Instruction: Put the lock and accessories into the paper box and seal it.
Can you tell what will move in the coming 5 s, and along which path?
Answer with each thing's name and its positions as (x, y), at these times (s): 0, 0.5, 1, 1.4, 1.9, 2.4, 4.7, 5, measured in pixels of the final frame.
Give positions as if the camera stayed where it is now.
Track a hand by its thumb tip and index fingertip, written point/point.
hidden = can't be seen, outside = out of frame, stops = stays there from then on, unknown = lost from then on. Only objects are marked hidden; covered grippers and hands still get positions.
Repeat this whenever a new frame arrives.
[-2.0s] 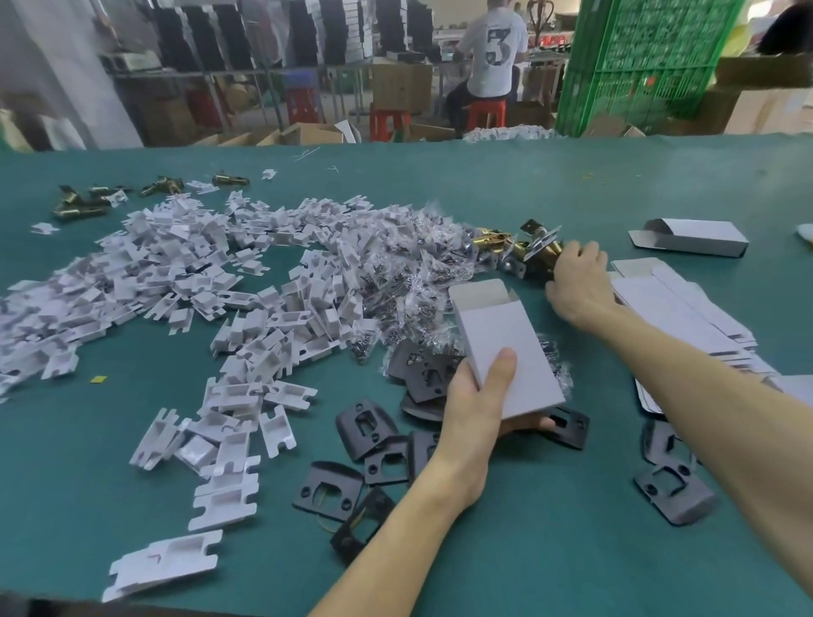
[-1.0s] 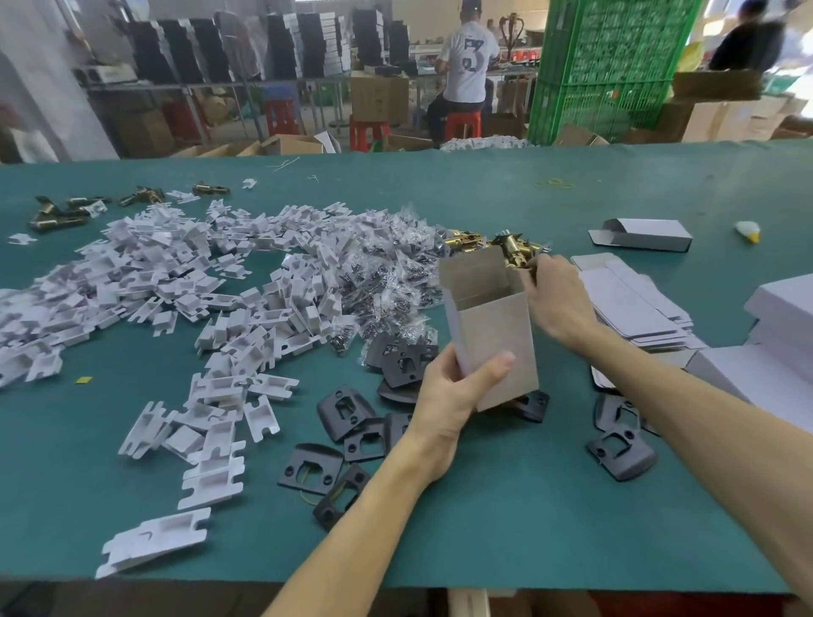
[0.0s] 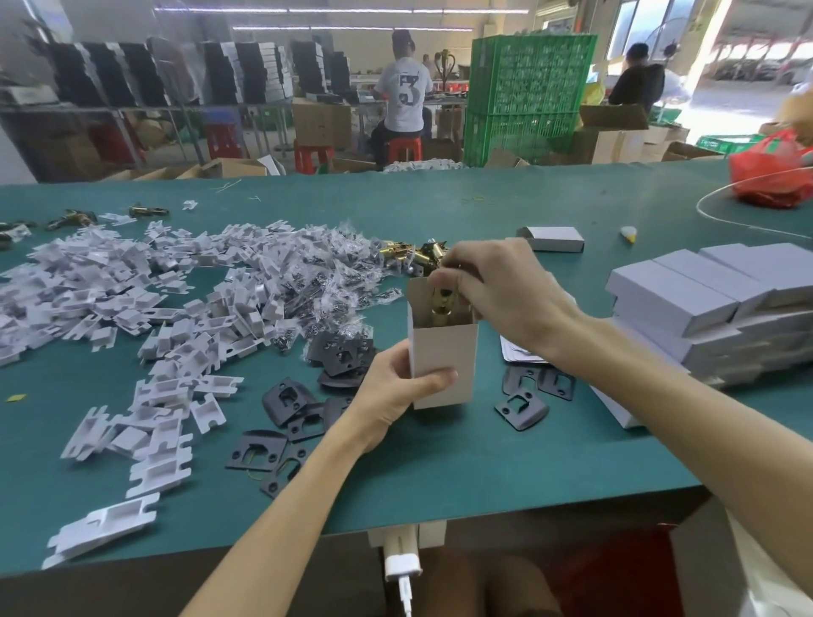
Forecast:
white paper box: (443, 349) (441, 369) (416, 338) (365, 322) (406, 325) (405, 322) (413, 347) (431, 345)
clear bag of screws: hidden hidden hidden (439, 334) (461, 345) (466, 343) (318, 269) (417, 277)
left hand: (453, 375)/(448, 344) (455, 383)/(449, 355) (433, 349)/(421, 337) (367, 316)/(382, 316) (425, 355)/(419, 326) (417, 335)/(417, 322) (414, 356)/(415, 343) (441, 364)/(439, 348)
right hand: (432, 271)/(442, 281) (399, 312)/(402, 319) (437, 261)/(431, 257) (430, 347)/(433, 323) (444, 355)/(458, 357) (448, 351)/(454, 339) (313, 278)/(308, 260) (407, 282)/(418, 253)

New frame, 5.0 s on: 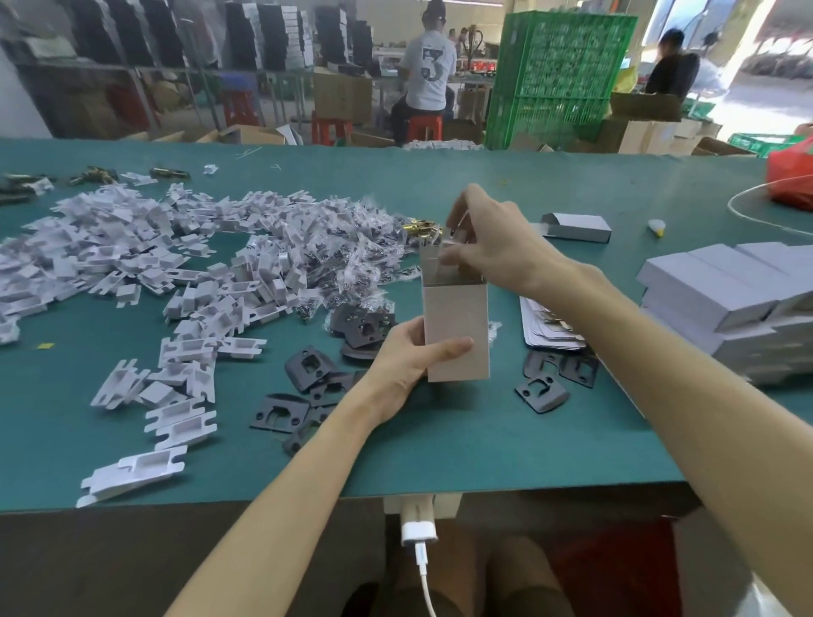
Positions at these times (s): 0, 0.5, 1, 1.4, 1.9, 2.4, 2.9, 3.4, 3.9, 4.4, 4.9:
white paper box: (456, 322) (454, 323) (430, 307) (385, 290) (405, 295) (415, 299) (435, 308) (450, 322) (451, 324) (435, 307) (455, 320)
black strike plate: hidden hidden hidden (444, 347) (465, 333) (481, 308) (484, 300) (443, 265) hidden hidden hidden
left hand: (467, 341)/(463, 326) (470, 342)/(463, 325) (445, 314)/(443, 311) (401, 291)/(408, 289) (424, 299)/(425, 288) (435, 307)/(431, 298) (453, 323)/(443, 309) (465, 341)/(453, 320) (467, 341)/(455, 324) (452, 322)/(442, 311) (467, 361)/(457, 324)
right hand: (438, 257)/(452, 227) (450, 270)/(456, 244) (464, 235)/(460, 233) (434, 362)/(445, 334) (454, 333)/(452, 334) (492, 282)/(476, 308) (487, 301)/(501, 290) (453, 265)/(441, 244) (456, 276)/(437, 280) (489, 268)/(482, 255) (485, 338)/(488, 329)

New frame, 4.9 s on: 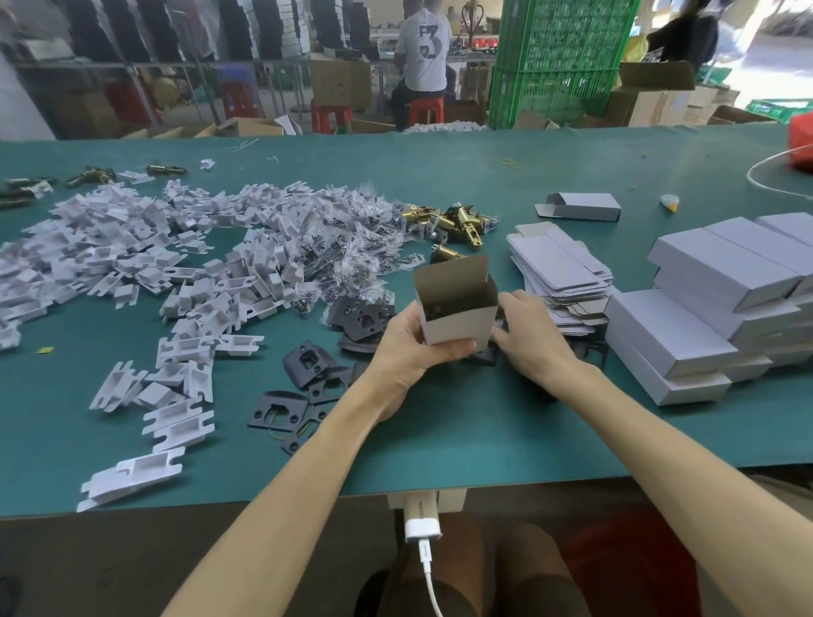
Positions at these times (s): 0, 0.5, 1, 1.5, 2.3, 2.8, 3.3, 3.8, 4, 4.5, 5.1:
white paper box: (456, 309) (467, 326) (449, 302) (450, 309) (458, 316) (457, 343) (455, 359) (435, 332) (462, 321) (482, 327) (475, 333)
clear bag of screws: (499, 319) (499, 318) (498, 316) (460, 206) hidden hidden hidden hidden hidden hidden hidden
left hand: (469, 351)/(458, 313) (472, 359)/(468, 304) (467, 334)/(457, 306) (470, 339)/(457, 313) (472, 335)/(457, 300) (449, 312)/(449, 291) (444, 314)/(455, 305) (413, 296)/(412, 272) (428, 301)/(421, 285) (430, 286)/(444, 289) (431, 298)/(449, 302)
right hand: (489, 327)/(492, 317) (496, 324)/(489, 308) (488, 322)/(493, 308) (472, 196)/(476, 196) (477, 266)/(477, 252) (486, 310)/(480, 296) (479, 316)/(472, 315) (444, 337)/(451, 315) (478, 319)/(487, 307) (509, 301)/(504, 313) (505, 302)/(499, 315)

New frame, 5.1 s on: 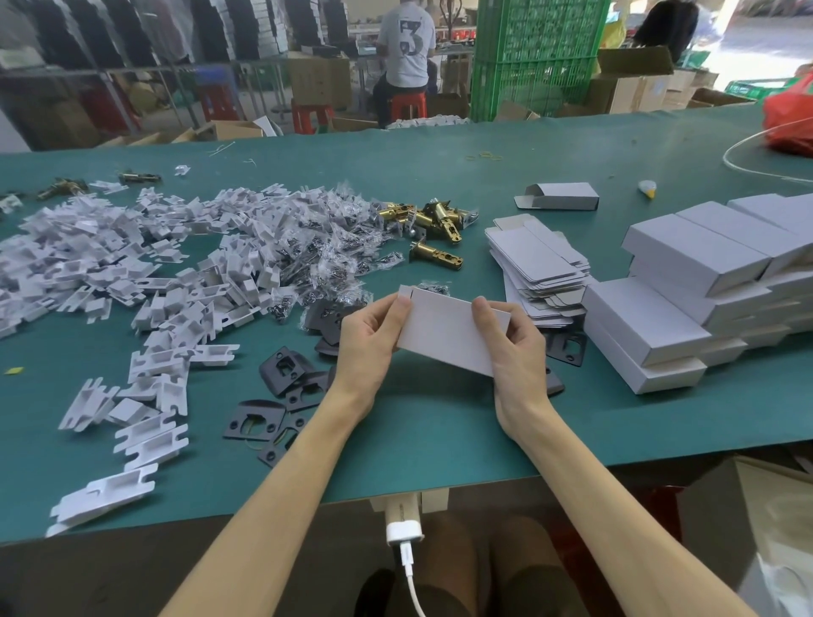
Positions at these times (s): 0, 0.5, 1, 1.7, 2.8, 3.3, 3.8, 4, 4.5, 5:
white paper box: (450, 331) (449, 332) (451, 331) (443, 334) (443, 333) (426, 335) (520, 285) (620, 275) (639, 291) (648, 294)
left hand: (405, 298)/(423, 300) (406, 299)/(421, 287) (414, 305)/(415, 285) (399, 305)/(413, 295) (420, 317)/(406, 283) (398, 313)/(400, 294) (418, 313)/(425, 302) (418, 318)/(429, 307) (417, 324)/(429, 314) (418, 328)/(434, 315)
right hand: (477, 298)/(473, 312) (478, 299)/(475, 313) (480, 299)/(479, 315) (471, 304)/(473, 319) (467, 301)/(472, 318) (409, 363)/(433, 295) (491, 300)/(507, 248) (586, 282)/(615, 256) (616, 289)/(616, 264) (531, 288)/(530, 270)

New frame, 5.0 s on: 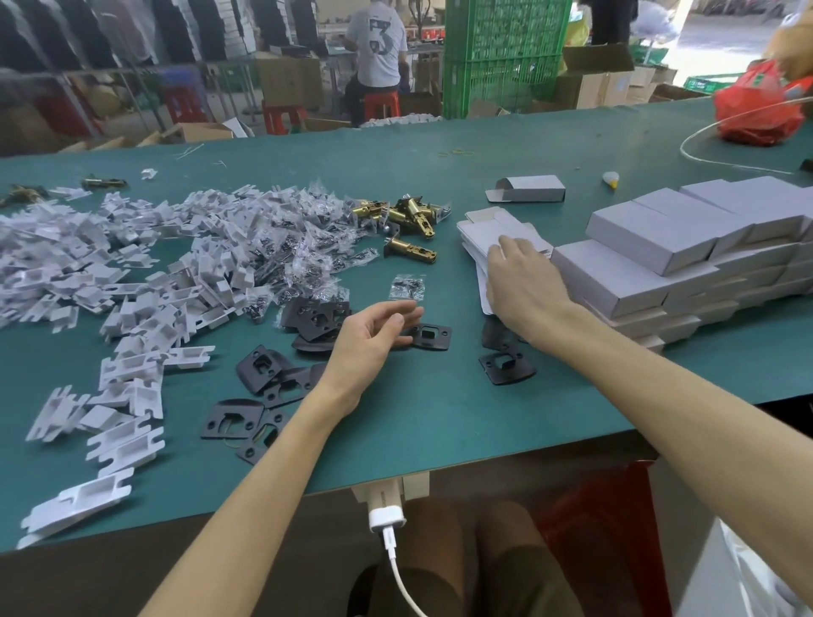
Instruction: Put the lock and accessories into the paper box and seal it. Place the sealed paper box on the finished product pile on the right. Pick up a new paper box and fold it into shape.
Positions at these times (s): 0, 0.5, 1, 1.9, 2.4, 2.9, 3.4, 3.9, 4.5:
white paper box: (500, 237) (498, 239) (500, 237) (347, 309) (357, 297) (360, 308) (371, 293) (371, 291) (383, 306)
left hand: (395, 320)/(410, 307) (397, 322)/(414, 310) (397, 322)/(415, 311) (350, 290)/(365, 270) (368, 295)/(380, 269) (373, 291)/(387, 273) (378, 284)/(397, 274) (368, 280)/(391, 278) (370, 282)/(381, 284)
right hand: (503, 276)/(502, 260) (495, 275)/(502, 258) (508, 268)/(506, 274) (405, 326)/(398, 322) (404, 334)/(417, 312) (399, 328)/(413, 315) (413, 317)/(415, 317) (404, 327)/(406, 323) (420, 314)/(410, 309)

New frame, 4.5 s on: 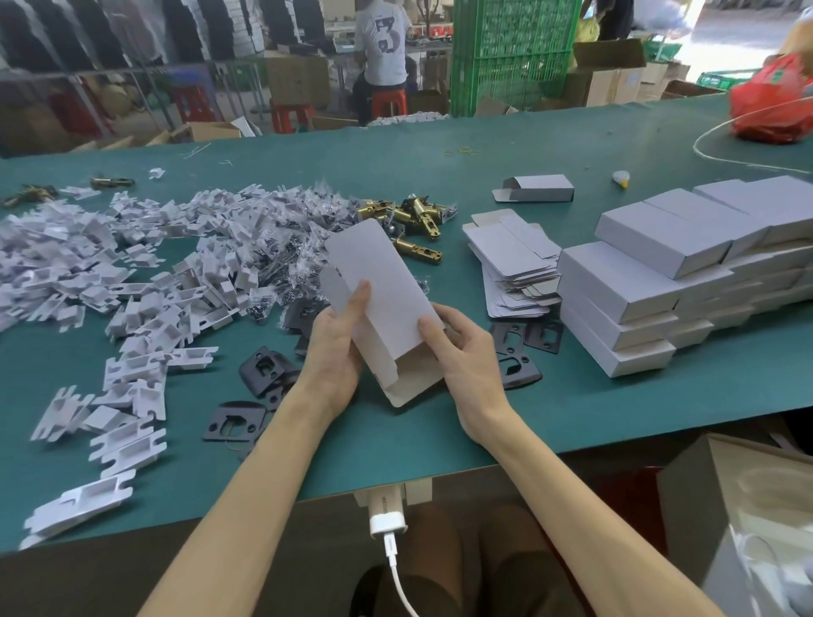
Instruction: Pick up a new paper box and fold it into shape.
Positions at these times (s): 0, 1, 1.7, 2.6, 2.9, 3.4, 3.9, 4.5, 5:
white paper box: (385, 309) (399, 339) (409, 335) (420, 323) (420, 334) (421, 345) (422, 352) (417, 356) (419, 358)
left hand: (372, 285)/(384, 286) (380, 298)/(395, 302) (393, 306)/(405, 305) (407, 308)/(389, 273) (409, 305)/(401, 284) (409, 312)/(404, 286) (409, 315)/(402, 279) (404, 307)/(403, 284) (405, 306)/(397, 275)
right hand: (423, 317)/(413, 312) (426, 313)/(424, 358) (444, 308)/(418, 337) (442, 298)/(445, 266) (440, 297)/(444, 268) (440, 307)/(440, 291) (436, 311)/(432, 298) (427, 313)/(433, 296) (428, 312)/(438, 300)

